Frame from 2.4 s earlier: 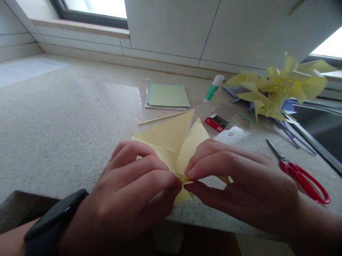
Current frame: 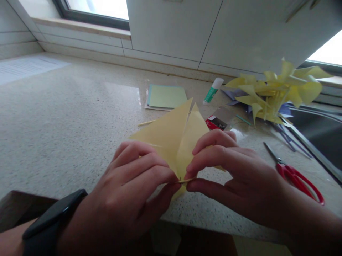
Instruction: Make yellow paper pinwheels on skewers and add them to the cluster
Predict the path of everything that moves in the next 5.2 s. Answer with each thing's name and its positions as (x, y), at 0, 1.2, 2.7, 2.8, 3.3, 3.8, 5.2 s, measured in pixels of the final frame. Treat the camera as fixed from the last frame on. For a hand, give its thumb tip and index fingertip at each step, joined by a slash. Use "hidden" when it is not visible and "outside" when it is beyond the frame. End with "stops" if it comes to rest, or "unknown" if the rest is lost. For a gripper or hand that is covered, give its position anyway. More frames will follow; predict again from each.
yellow paper pinwheel: (177, 148) (185, 153) (184, 161) (185, 165) (187, 175) (184, 167) (177, 165)
left hand: (171, 180)/(174, 187) (174, 187)/(178, 193) (174, 183)/(179, 187) (173, 182)/(179, 187) (171, 186)/(176, 191) (172, 186)/(177, 188) (169, 186)/(177, 186)
right hand: (189, 183)/(190, 175) (198, 141)/(201, 135) (202, 155)/(206, 156) (202, 160)/(206, 162) (198, 171)/(199, 174) (194, 166)/(194, 163) (189, 176)/(189, 177)

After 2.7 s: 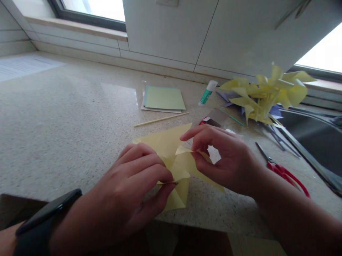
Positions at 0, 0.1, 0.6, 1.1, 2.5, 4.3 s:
yellow paper pinwheel: (177, 161) (178, 165) (180, 175) (177, 166) (171, 164) (166, 159)
left hand: (168, 182)/(173, 187) (166, 182)/(172, 186) (164, 185)/(170, 190) (166, 186)/(171, 187) (163, 185)/(170, 185) (154, 197)/(168, 189)
right hand: (195, 155)/(198, 155) (195, 160)/(198, 161) (190, 170)/(192, 173) (188, 166)/(187, 163) (182, 175)/(182, 176) (180, 180)/(181, 185)

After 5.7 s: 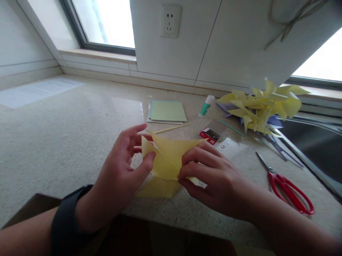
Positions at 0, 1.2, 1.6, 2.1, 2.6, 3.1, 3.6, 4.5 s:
yellow paper pinwheel: (168, 162) (170, 164) (170, 169) (174, 169) (184, 155) (183, 158) (178, 159) (181, 162)
left hand: (155, 152)/(148, 127) (155, 151)/(160, 147) (152, 156)/(173, 148) (157, 165)/(166, 167) (174, 148)/(176, 148) (174, 154)/(181, 155) (171, 151)/(175, 151) (172, 157)/(174, 160)
right hand: (183, 178)/(182, 181) (183, 175)/(182, 175) (185, 177)/(185, 178) (188, 177)/(188, 179) (198, 161)/(196, 163) (194, 164)/(192, 165) (192, 166)/(189, 167) (190, 167)/(189, 168)

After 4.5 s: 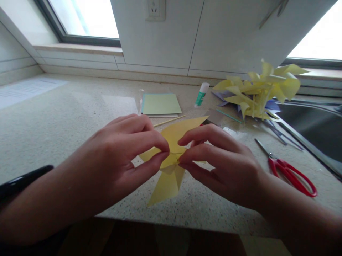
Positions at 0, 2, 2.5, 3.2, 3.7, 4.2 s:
yellow paper pinwheel: (173, 156) (169, 148) (175, 146) (172, 130) (172, 132) (173, 134)
left hand: (162, 152)/(165, 154) (161, 169)/(163, 184) unknown
right hand: (184, 161)/(183, 163) (187, 163)/(186, 161) (189, 158)/(189, 164) (194, 142)/(192, 142) (190, 146)/(186, 144) (191, 148)/(186, 144)

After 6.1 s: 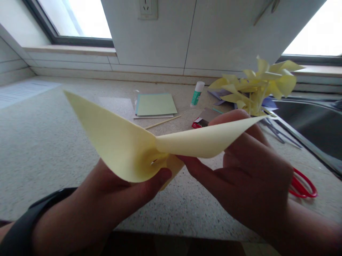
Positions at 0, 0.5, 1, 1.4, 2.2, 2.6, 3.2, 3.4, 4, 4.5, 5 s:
yellow paper pinwheel: (159, 149) (164, 161) (170, 189) (168, 209) (173, 131) (167, 137) (158, 144) (157, 145) (157, 147) (174, 161) (175, 182)
left hand: (168, 173)/(180, 144) (167, 176)/(174, 157) (166, 202)/(172, 176) (150, 212)/(169, 197) (154, 148)/(153, 139) (157, 148)/(161, 142) (158, 149)/(164, 141) (156, 148)/(163, 142) (157, 151)/(162, 143) (129, 116)/(138, 119) (157, 118)/(157, 111)
right hand: (184, 150)/(191, 146) (179, 158)/(204, 103) (184, 182)/(181, 178) (191, 185)/(179, 193) (176, 133)/(172, 128) (166, 140)/(164, 139) (156, 149)/(155, 146) (162, 138)/(161, 147) (157, 148)/(156, 149) (184, 158)/(177, 154) (190, 162)/(181, 168)

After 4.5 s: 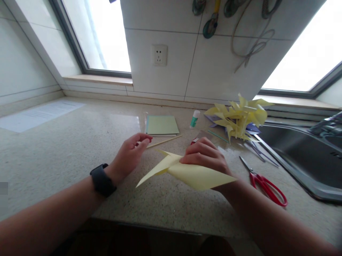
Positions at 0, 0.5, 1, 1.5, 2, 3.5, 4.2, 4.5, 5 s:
yellow paper pinwheel: (179, 169) (180, 182) (184, 183) (191, 173) (195, 166) (194, 164) (195, 174) (195, 168) (194, 153)
wooden skewer: (163, 142) (163, 142) (171, 138) (164, 127) (174, 120) (159, 133) (173, 135) (176, 137) (185, 121)
left hand: (148, 138)/(152, 139) (164, 137)/(164, 132) (175, 139)/(175, 134) (167, 125)/(166, 129) (174, 122)/(173, 129) (158, 127)/(159, 126) (176, 147)/(184, 148) (175, 143)/(176, 146) (178, 139)/(185, 136)
right hand: (185, 167)/(181, 165) (189, 170)/(183, 173) (192, 172)/(187, 175) (203, 172)/(193, 166) (208, 167)/(201, 162) (203, 163)/(197, 161) (202, 171)/(200, 172) (205, 165)/(200, 166) (204, 147)/(198, 146)

